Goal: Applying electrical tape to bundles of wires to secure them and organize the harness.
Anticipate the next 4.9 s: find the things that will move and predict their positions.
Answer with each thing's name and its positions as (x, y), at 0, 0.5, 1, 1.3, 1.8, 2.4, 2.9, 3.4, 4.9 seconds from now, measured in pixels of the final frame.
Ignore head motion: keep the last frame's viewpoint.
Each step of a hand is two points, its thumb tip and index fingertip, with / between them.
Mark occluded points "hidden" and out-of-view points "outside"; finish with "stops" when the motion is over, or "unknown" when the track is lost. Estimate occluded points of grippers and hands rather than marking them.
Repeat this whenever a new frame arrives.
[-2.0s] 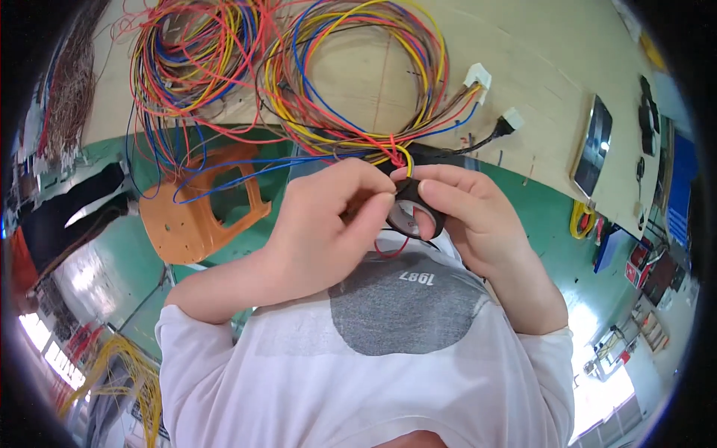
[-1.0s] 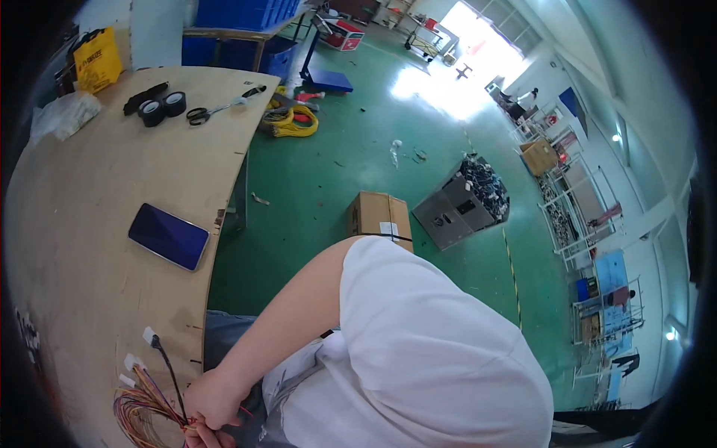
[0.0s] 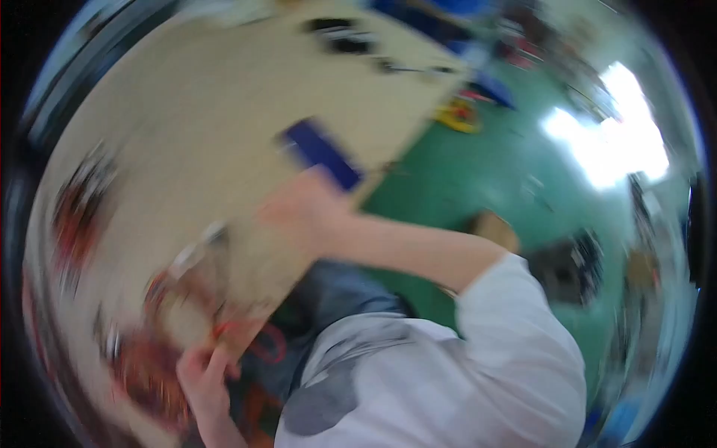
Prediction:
coiled multicolored wire harness with taped branches: (188, 308) (187, 328) (190, 325) (191, 324) (150, 370) (60, 209) hidden hidden hidden
coiled multicolored wire harness with white connectors: hidden hidden hidden hidden hidden hidden hidden (140, 390) (195, 308)
left hand: (218, 345)/(225, 351) (210, 363)/(203, 354) (240, 341)/(213, 330) (244, 331)/(220, 319) (136, 362)/(144, 357) (64, 220)/(59, 212) (129, 383)/(115, 382) (126, 407)/(115, 389) (247, 302)/(236, 303)
right hand: (275, 213)/(274, 220) (246, 230)/(232, 211) (252, 292)/(239, 289) (247, 307)/(235, 304) (252, 272)/(238, 265) (294, 266)/(281, 257) (285, 254)/(271, 252) (285, 251)/(274, 245) (289, 294)/(274, 284)

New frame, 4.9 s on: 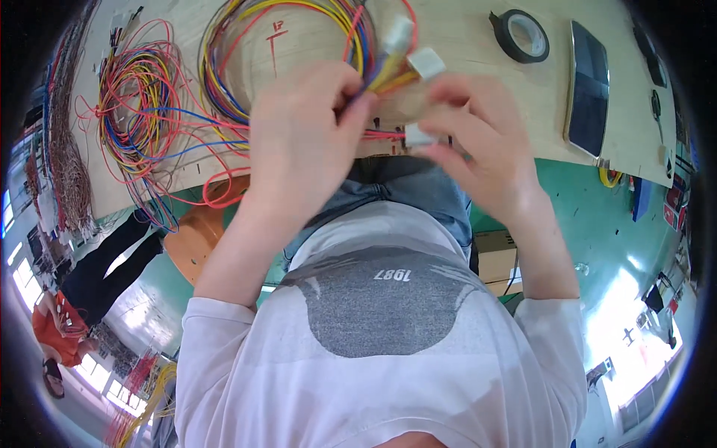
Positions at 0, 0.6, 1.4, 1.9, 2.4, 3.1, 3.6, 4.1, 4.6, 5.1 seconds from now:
black electrical tape roll: (521, 36) (521, 36) (491, 172) (458, 178) (450, 197) (447, 192) (450, 191) (450, 191) (449, 189) (445, 186)
coiled multicolored wire harness with white connectors: (286, 50) (283, 63) (283, 58) (281, 67) (286, 60) (293, 50) (288, 52) (290, 52) (290, 52) (270, 52)
left hand: (367, 102)/(352, 90) (402, 106)/(414, 84) (447, 129)/(453, 127) (450, 141)/(440, 140) (460, 118)/(452, 115) (482, 109)/(471, 106) (481, 111)/(466, 102) (484, 112)/(468, 104) (487, 115)/(471, 103) (483, 99)/(462, 92)
right hand: (431, 147)/(437, 123) (470, 131)/(470, 127) (498, 204)/(506, 180) (464, 197)/(473, 183) (461, 156)/(451, 168) (456, 143)/(446, 158) (459, 141)/(450, 161) stops

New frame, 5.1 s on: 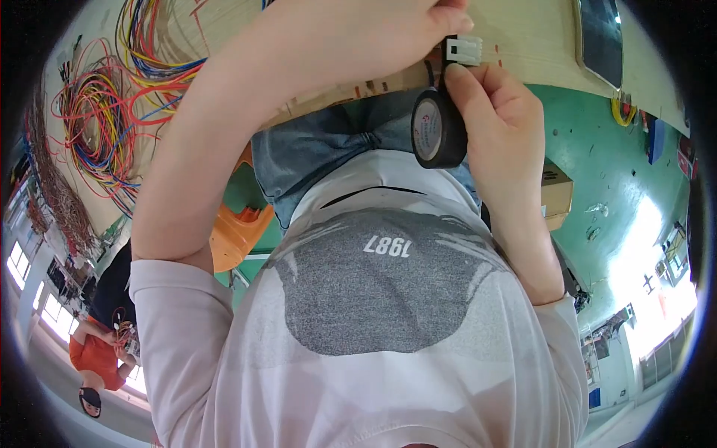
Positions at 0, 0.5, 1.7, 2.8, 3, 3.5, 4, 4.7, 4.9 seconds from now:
black electrical tape roll: (438, 129) (441, 119) (416, 59) outside outside outside (414, 195) (449, 185) (470, 188)
coiled multicolored wire harness with white connectors: (190, 28) (202, 26) (197, 45) (209, 28) (212, 35) (214, 38) (206, 48) (212, 58) (209, 52)
left hand: (465, 16)/(436, 11) (459, 16)/(439, 10) outside/(451, 20) (436, 67)/outside (449, 62)/outside (467, 9)/outside (416, 187)/(434, 89) (439, 145)/(443, 101) (447, 162)/(458, 100)
right hand: (454, 69)/(444, 92) (456, 71)/(447, 88) (470, 17)/outside (508, 77)/(522, 36) (483, 110)/(516, 63) (495, 81)/(516, 44) (490, 31)/(478, 29) (449, 1)/(446, 3) (448, 8)/(442, 11)

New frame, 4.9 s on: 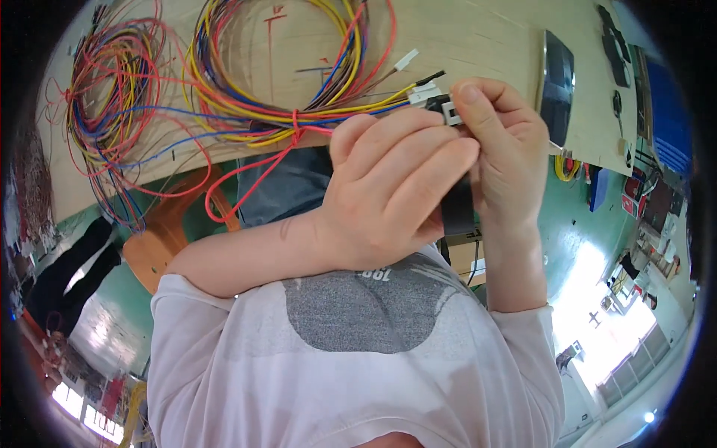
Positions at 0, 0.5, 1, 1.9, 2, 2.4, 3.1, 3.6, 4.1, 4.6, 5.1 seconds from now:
black electrical tape roll: (458, 208) (368, 152) (381, 180) (454, 209) (457, 211) (447, 159) (425, 78) (415, 60) (434, 194) (372, 139) (313, 95)
coiled multicolored wire harness with white connectors: (278, 62) (299, 35) (280, 37) (274, 47) (275, 46) (276, 48) (275, 43) (275, 51) (276, 51) (282, 45) (317, 26)
left hand: (436, 194)/(460, 146) (378, 171)/(370, 104) (384, 191)/(401, 136) (438, 224)/(458, 151) (444, 228)/(464, 152) (445, 210)/(447, 169) (444, 139)/(436, 66) (480, 88)/(439, 106) (459, 139)/(445, 138) (432, 140)/(418, 113) (323, 92)/(321, 57)
right hand: (461, 88)/(453, 88) (390, 77)/(391, 87) (386, 98)/(381, 107) (457, 111)/(453, 102) (460, 112)/(455, 101) (465, 116)/(461, 107) (473, 135)/(475, 105) (473, 127)/(462, 108) (474, 132)/(474, 105) (463, 107)/(457, 96) (362, 98)/(374, 94)

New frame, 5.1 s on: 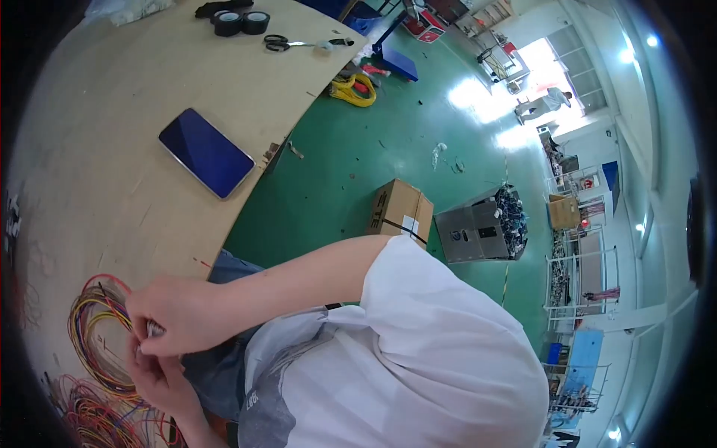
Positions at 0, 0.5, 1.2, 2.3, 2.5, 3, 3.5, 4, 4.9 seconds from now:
black electrical tape roll: (149, 360) (130, 364) hidden hidden (122, 365) (122, 373) (121, 381) (121, 389) (175, 316)
coiled multicolored wire harness with white connectors: (112, 338) (110, 339) (106, 333) (105, 332) (105, 332) (105, 332) (105, 330) (110, 325) (128, 346)
left hand: (154, 346)/(134, 334) (127, 371)/(130, 334) (149, 365)/(136, 349) (152, 363)/(130, 353) (141, 356)/(114, 345) (142, 404)/(131, 366) (145, 374)/(122, 360) (123, 413)/(113, 371) (171, 313)/(158, 321)
right hand: (151, 348)/(154, 334) (151, 366)/(145, 354) (150, 364)/(148, 352) (138, 357)/(133, 352) (144, 368)/(139, 364) (134, 354)/(135, 349) (146, 382)/(143, 362) (129, 388)/(131, 373) (142, 304)/(146, 285)

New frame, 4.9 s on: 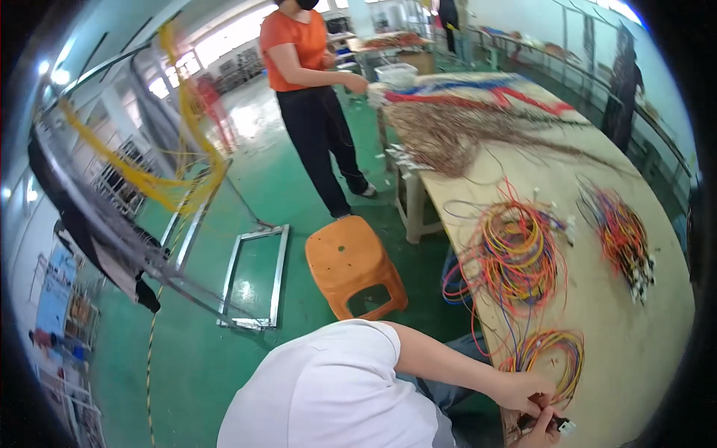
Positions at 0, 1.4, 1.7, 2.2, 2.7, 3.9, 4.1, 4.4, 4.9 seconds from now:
black electrical tape roll: (529, 419) (565, 399) (566, 386) (569, 405) (569, 383) (567, 409) (567, 399) (544, 415) (556, 406)
coiled multicolored wire harness with white connectors: (547, 365) (549, 364) (560, 359) (569, 367) (570, 375) (565, 368) (566, 370) (567, 374) (562, 364)
left hand: (532, 418)/(538, 406) (552, 422)/(577, 392) (567, 404)/(579, 382) (554, 418)/(567, 402) (579, 378)/(578, 393) (545, 429)/(572, 395) (556, 423)/(585, 391) (530, 439)/(574, 399) (540, 421)/(571, 392)
right hand: (552, 405)/(551, 409) (578, 410)/(581, 410) (578, 443)/(582, 442) (573, 415)/(576, 416) (570, 427)/(573, 429) (577, 422)/(580, 426) (581, 418)/(583, 421) (605, 431)/(598, 433) (557, 410)/(562, 410)

